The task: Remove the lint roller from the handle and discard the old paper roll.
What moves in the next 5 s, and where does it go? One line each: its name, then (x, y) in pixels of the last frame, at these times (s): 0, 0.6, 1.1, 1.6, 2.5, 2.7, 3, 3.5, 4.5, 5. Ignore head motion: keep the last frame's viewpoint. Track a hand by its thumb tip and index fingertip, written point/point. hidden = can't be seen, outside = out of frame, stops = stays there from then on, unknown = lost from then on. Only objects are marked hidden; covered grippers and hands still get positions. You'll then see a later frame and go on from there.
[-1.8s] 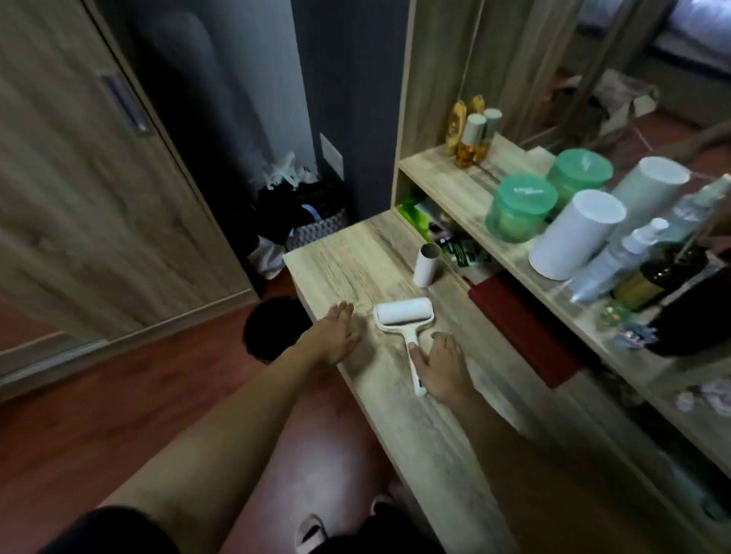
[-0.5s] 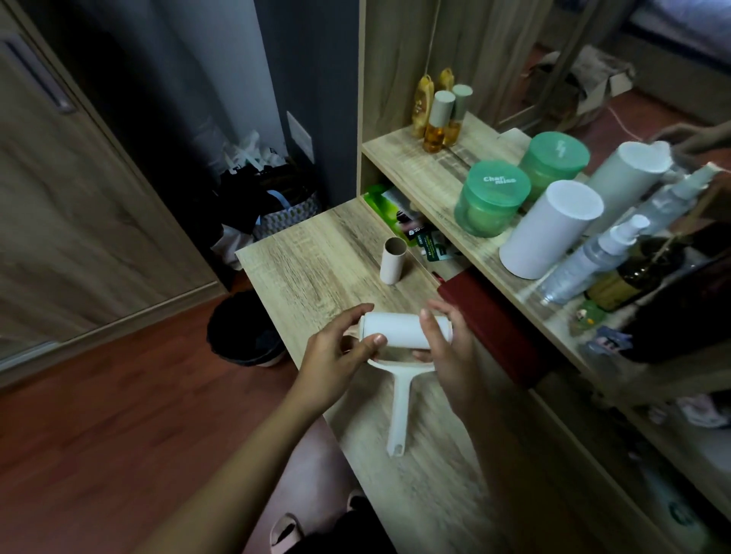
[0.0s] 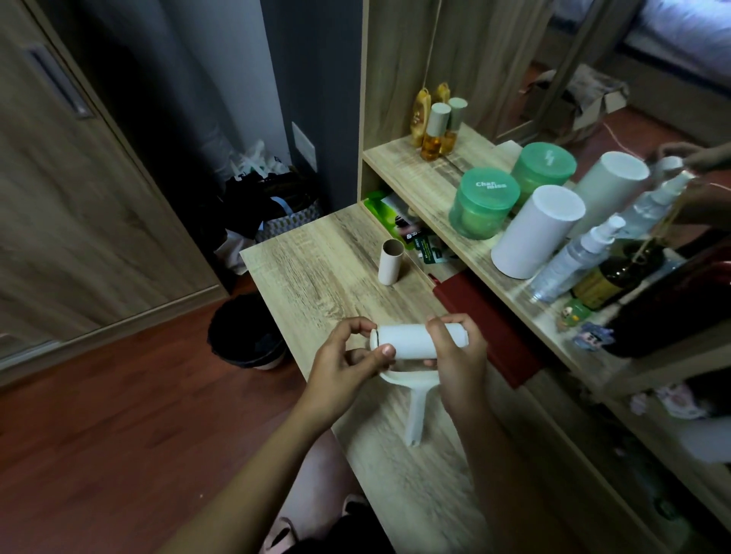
white lint roller handle: (419, 388) (419, 400) (405, 403) (410, 399) (412, 386) (412, 386) (413, 387) (423, 387) (429, 382) (429, 382)
white paper roll: (419, 340) (423, 349) (414, 348) (396, 344) (379, 336) (374, 335) (373, 336) (356, 305) (365, 324) (345, 341)
white round end cap: hidden hidden hidden (440, 339) (415, 316) (410, 315) (409, 317) hidden hidden (380, 333)
left hand: (393, 351)/(378, 334) (391, 348)/(384, 326) (385, 336)/(380, 314) (374, 335)/(364, 315) (371, 335)/(379, 325) (366, 334)/(374, 326) (364, 333)/(373, 326) (351, 302)/(356, 296) (361, 318)/(366, 313) (342, 336)/(346, 331)
right hand: (429, 319)/(434, 321) (436, 329)/(438, 330) (431, 326)/(430, 335) (423, 326)/(419, 322) (429, 314)/(407, 300) (423, 312)/(402, 300) (427, 316)/(410, 297) (437, 334)/(429, 341) (400, 317)/(393, 302) (376, 336)/(371, 323)

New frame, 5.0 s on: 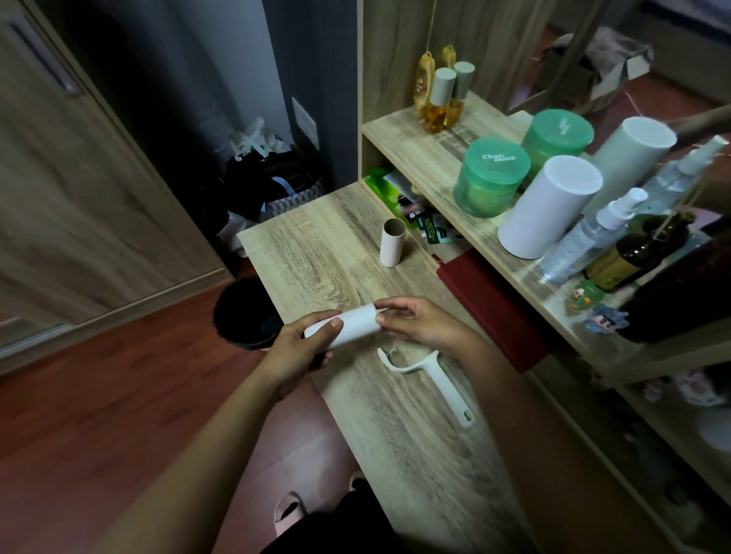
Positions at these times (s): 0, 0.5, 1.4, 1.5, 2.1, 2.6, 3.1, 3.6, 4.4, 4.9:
white paper roll: (344, 326) (338, 324) (355, 319) (371, 324) (381, 313) (391, 308) (404, 299) (402, 292) (243, 326) (274, 344)
white round end cap: (379, 316) (372, 302) hidden hidden hidden hidden (381, 312) stops
white round end cap: hidden hidden hidden hidden (346, 313) (350, 307) (341, 322) (348, 330) stops
left hand: (340, 320)/(345, 315) (329, 318)/(334, 312) (325, 320)/(330, 299) (347, 323)/(349, 296) (362, 313)/(350, 293) (366, 307)/(352, 292) (353, 329)/(335, 304) (362, 341)/(337, 306) (164, 293)/(158, 284) (219, 313)/(207, 305)
right hand: (376, 319)/(370, 306) (373, 310)/(371, 296) (366, 344)/(359, 294) (369, 341)/(364, 298) (384, 326)/(385, 295) (391, 322)/(394, 293) (410, 316)/(413, 284) (399, 305)/(408, 277) (190, 317)/(209, 314) (238, 332)/(253, 335)

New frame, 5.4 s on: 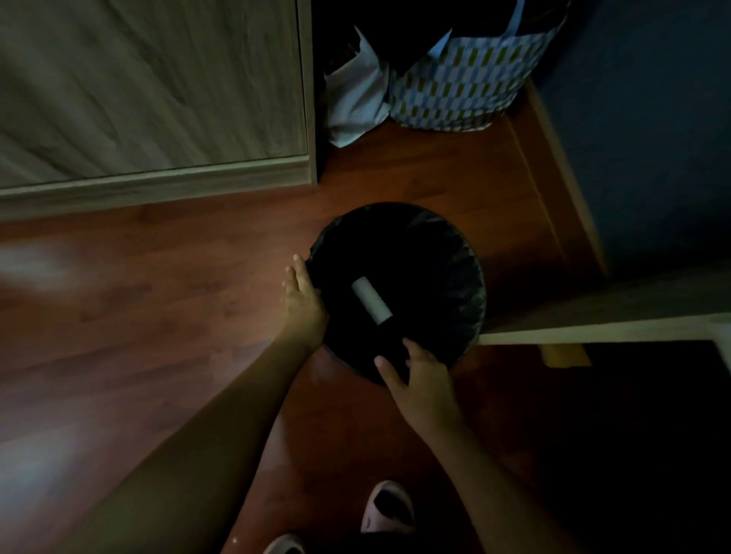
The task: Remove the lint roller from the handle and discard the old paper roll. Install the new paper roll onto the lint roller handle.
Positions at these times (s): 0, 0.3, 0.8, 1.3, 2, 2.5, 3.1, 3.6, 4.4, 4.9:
left hand: (315, 294)/(293, 258) (321, 273)/(280, 222) unknown
right hand: (378, 353)/(404, 330) (430, 343)/(459, 304) unknown

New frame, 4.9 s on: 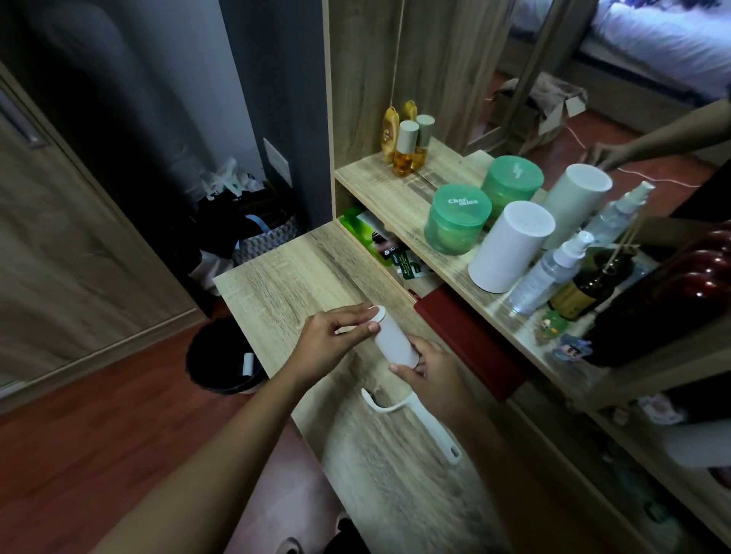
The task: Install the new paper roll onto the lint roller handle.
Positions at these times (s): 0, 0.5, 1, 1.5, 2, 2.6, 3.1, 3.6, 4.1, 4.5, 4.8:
white lint roller handle: (415, 403) (415, 403) (415, 403) (413, 387) (405, 370) (399, 370) (396, 371) (391, 368) (388, 374) stops
white paper roll: (394, 339) (381, 324) (361, 338) (346, 337) (361, 352) (357, 352) (354, 350) (350, 342) stops
white round end cap: hidden hidden (387, 344) (367, 349) (365, 387) (359, 390) (355, 390) hidden hidden hidden hidden
white round end cap: (377, 313) (363, 297) hidden hidden hidden hidden hidden hidden hidden hidden hidden
left hand: (375, 327)/(377, 311) (379, 320)/(370, 290) (347, 326)/(344, 323) (335, 324)/(332, 322) (357, 335)/(362, 319) (366, 340)/(367, 320) (368, 342)/(356, 317) (376, 348)/(353, 301) (367, 356)/(354, 308) (364, 353)/(354, 308) (365, 348)/(358, 305)
right hand: (392, 364)/(401, 339) (382, 355)/(397, 320) (403, 370)/(425, 339) (416, 376)/(418, 393) (407, 353)/(418, 373) (397, 351)/(412, 371) (395, 348)/(407, 372) (391, 343)/(398, 368) (392, 332)/(394, 349) (388, 327)/(387, 344) (396, 320)/(392, 333)

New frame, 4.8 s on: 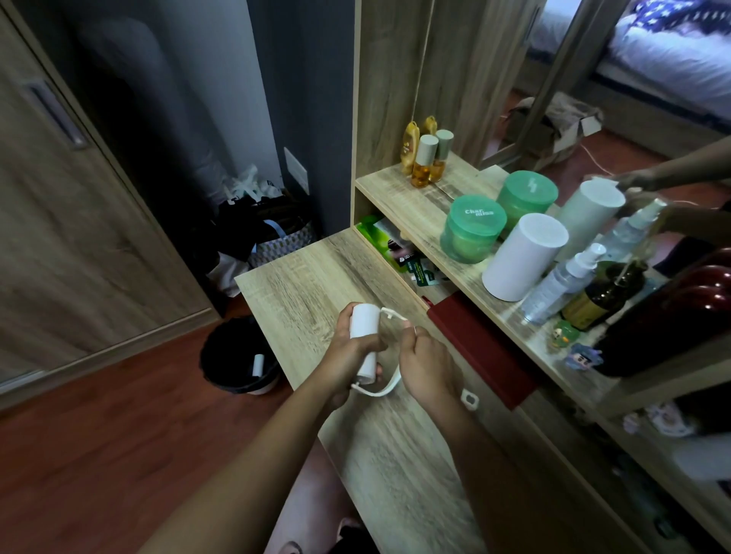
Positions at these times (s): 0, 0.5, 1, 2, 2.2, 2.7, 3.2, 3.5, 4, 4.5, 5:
white lint roller handle: (399, 371) (399, 370) (397, 371) (392, 363) (390, 365) (390, 353) (383, 356) (381, 355) (374, 336) (386, 332) (343, 322)
white paper roll: (364, 340) (364, 337) (366, 337) (362, 329) (364, 327) (363, 327) (362, 328) (361, 325) (359, 296) (368, 297) (331, 283)
white round end cap: hidden hidden hidden hidden hidden hidden hidden hidden hidden (330, 313) (198, 291)
left hand: (381, 347)/(376, 306) (384, 346)/(377, 303) (384, 350)/(377, 301) (375, 349)/(374, 295) (376, 351)/(378, 297) (377, 348)/(369, 306) (370, 350)/(369, 321) (369, 347)/(366, 321) (364, 308)/(348, 293) (319, 248)/(313, 233) (322, 299)/(313, 266)
right hand: (412, 322)/(407, 335) (411, 317)/(406, 331) (411, 317)/(406, 331) (405, 313)/(398, 324) (406, 309)/(402, 318) (402, 312)/(387, 313) (393, 320)/(380, 300) (389, 321)/(376, 301) (363, 344)/(365, 317) (373, 339)/(370, 356) (324, 329)/(322, 327)

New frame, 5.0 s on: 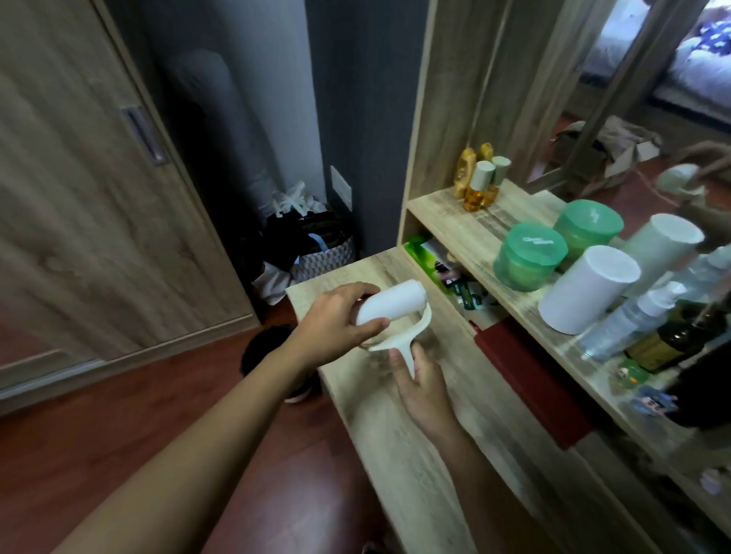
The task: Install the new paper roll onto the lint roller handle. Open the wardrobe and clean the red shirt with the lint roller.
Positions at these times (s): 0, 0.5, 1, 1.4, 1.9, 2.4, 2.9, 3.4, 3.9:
white lint roller handle: (403, 343) (194, 285) (158, 198) (177, 136) (161, 124) (71, 119) outside outside outside
white paper roll: (391, 304) (176, 255) (144, 169) (168, 112) (152, 103) (59, 95) outside outside outside
white round end cap: (265, 302) (138, 270) (112, 179) (142, 119) (128, 111) (32, 103) outside outside outside
wooden sliding wardrobe door: (108, 223) (108, 223) (108, 223) outside outside outside outside outside outside
left hand: (382, 318)/(374, 286) (92, 257)/(92, 240) (99, 192)/(103, 180) (143, 142)/(148, 144) (137, 144)/(141, 145) (24, 160)/(22, 170) outside outside outside
right hand: (382, 348)/(377, 345) (177, 290)/(182, 302) (144, 198)/(146, 204) (168, 136)/(166, 144) (151, 127)/(149, 136) (60, 124)/(54, 125) outside outside outside

